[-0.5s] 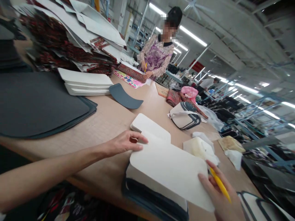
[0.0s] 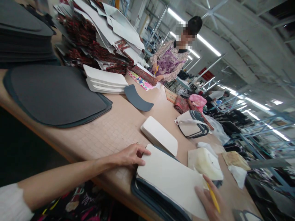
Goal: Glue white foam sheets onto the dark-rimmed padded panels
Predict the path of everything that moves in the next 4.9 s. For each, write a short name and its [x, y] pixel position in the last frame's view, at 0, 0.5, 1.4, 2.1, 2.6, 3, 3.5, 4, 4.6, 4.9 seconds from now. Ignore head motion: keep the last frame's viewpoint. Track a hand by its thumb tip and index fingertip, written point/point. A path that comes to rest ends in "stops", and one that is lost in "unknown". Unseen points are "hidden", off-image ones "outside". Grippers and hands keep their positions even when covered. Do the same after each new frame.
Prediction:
yellow-handled glue brush: [212, 196] [207, 195] [208, 200] [188, 193] [181, 183] [181, 162] [181, 138] [180, 111] [153, 113] [149, 113]
white foam sheet: [171, 180] [167, 174] [166, 172] [167, 171] [163, 169] [166, 168] stops
dark-rimmed padded panel: [138, 99] [138, 99] [138, 99] [138, 99] [138, 99] [138, 99] [136, 98] [148, 93] [124, 113] [120, 114]
dark-rimmed padded panel: hidden hidden hidden hidden hidden hidden hidden [147, 96] [123, 116] [119, 116]
left hand: [145, 166]/[152, 156] [145, 162]/[150, 153] [146, 161]/[151, 151] [167, 184]/[184, 182] [160, 185]/[179, 177] [154, 171]/[156, 152] [142, 112]/[145, 109] [149, 93]/[149, 95] [139, 109]/[130, 114] [135, 111]/[125, 113]
right hand: [198, 185]/[203, 177] [195, 186]/[198, 177] [195, 187]/[197, 180] [181, 190]/[180, 179] [177, 182]/[176, 171] unknown

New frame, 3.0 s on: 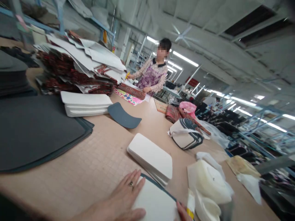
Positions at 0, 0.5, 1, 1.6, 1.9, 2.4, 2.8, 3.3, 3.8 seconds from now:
yellow-handled glue brush: [174, 191] [167, 159] [159, 128] [130, 136] [125, 136] [120, 136] [198, 147] [198, 214] outside
dark-rimmed padded panel: [124, 117] [122, 117] [129, 112] [102, 140] [99, 143] [104, 138] [152, 141] [163, 207] [146, 198]
dark-rimmed padded panel: hidden hidden [129, 114] [101, 142] [96, 144] [95, 140] [106, 106] stops
left hand: [140, 213]/[144, 181] [129, 130]/[131, 127] [127, 113]/[129, 114] [107, 135]/[101, 142] [103, 139]/[94, 142] [105, 127]/[99, 132] [111, 81]/[110, 65] [148, 180]/[151, 162] [138, 190]/[132, 163]

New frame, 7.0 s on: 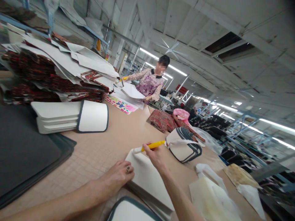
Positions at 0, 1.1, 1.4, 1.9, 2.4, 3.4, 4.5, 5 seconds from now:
yellow-handled glue brush: [150, 147] [212, 215] outside outside outside [177, 186] outside outside
white foam sheet: [147, 175] [147, 175] [147, 175] [147, 175] [153, 179] [150, 168] outside outside
left hand: [130, 180]/[133, 180] outside outside outside [131, 195]/[141, 186] [129, 160]/[130, 166] outside outside
right hand: [144, 143]/[144, 148] [193, 206]/[192, 209] outside outside outside [168, 191]/[166, 174] outside unknown

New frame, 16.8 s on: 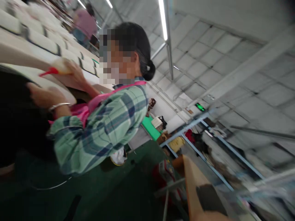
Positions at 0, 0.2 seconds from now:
left hand: [215, 206]/[221, 199] outside

